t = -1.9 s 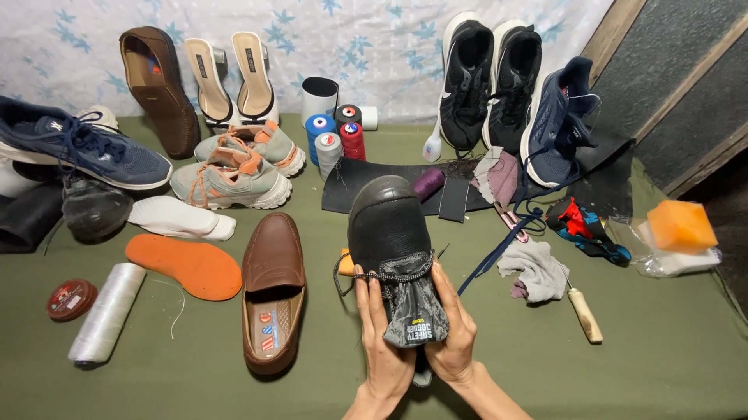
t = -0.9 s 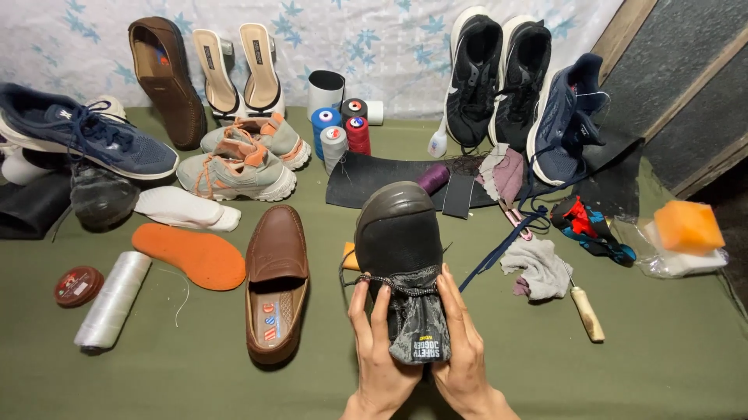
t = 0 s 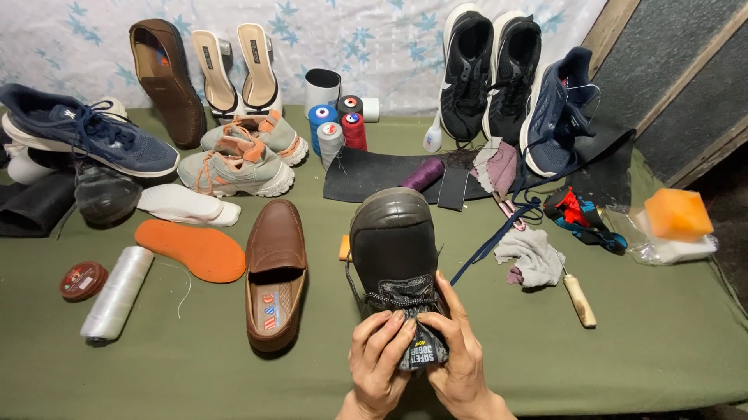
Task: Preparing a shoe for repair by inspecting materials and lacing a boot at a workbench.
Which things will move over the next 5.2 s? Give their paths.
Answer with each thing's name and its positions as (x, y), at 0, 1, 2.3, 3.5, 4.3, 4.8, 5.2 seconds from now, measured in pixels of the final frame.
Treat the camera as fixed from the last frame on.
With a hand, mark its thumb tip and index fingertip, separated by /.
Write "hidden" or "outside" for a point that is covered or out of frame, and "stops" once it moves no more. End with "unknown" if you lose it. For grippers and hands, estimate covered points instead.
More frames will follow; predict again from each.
black leather safety boot: (400, 278) (404, 264) (391, 259) (384, 260) (385, 268) (397, 263) (407, 258)
left hand: (402, 345)/(409, 325) (405, 328)/(411, 313) (373, 320)/(391, 297) (374, 318)/(381, 304) (407, 342)/(406, 327) (405, 337)/(381, 310) (402, 330)/(407, 310)
right hand: (424, 339)/(422, 317) (443, 325)/(433, 305) (404, 328)/(423, 298) (410, 340)/(410, 310) (418, 330)/(418, 288) (426, 325)/(438, 280) (435, 333)/(420, 298)

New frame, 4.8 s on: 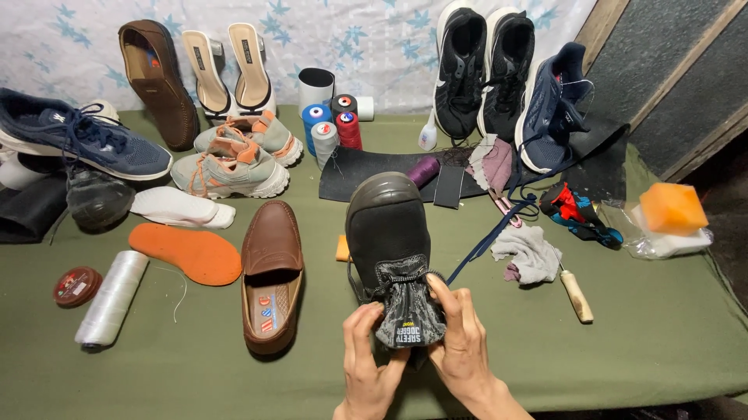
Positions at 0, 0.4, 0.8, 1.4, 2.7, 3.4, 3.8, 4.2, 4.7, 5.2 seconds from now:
black leather safety boot: (394, 262) (403, 258) (418, 258) (414, 260) (431, 276) (427, 275) (424, 274) (415, 253) (424, 237) (417, 231)
left hand: (403, 337)/(378, 310) (400, 330)/(404, 310) (407, 328)/(402, 316) (420, 336)/(414, 335) (402, 319)/(433, 312) (410, 330)/(430, 315) (412, 334)/(426, 314) (389, 300)/(403, 291) (388, 270)/(391, 270) (401, 246)/(418, 244)
right hand: (424, 324)/(435, 279) (433, 333)/(417, 297) (447, 329)/(432, 301) (439, 319)/(441, 305) (426, 352)/(423, 324) (456, 356)/(446, 342) (455, 345)/(439, 342) (415, 337)/(409, 292) (422, 314)/(445, 261) (438, 283)/(442, 252)

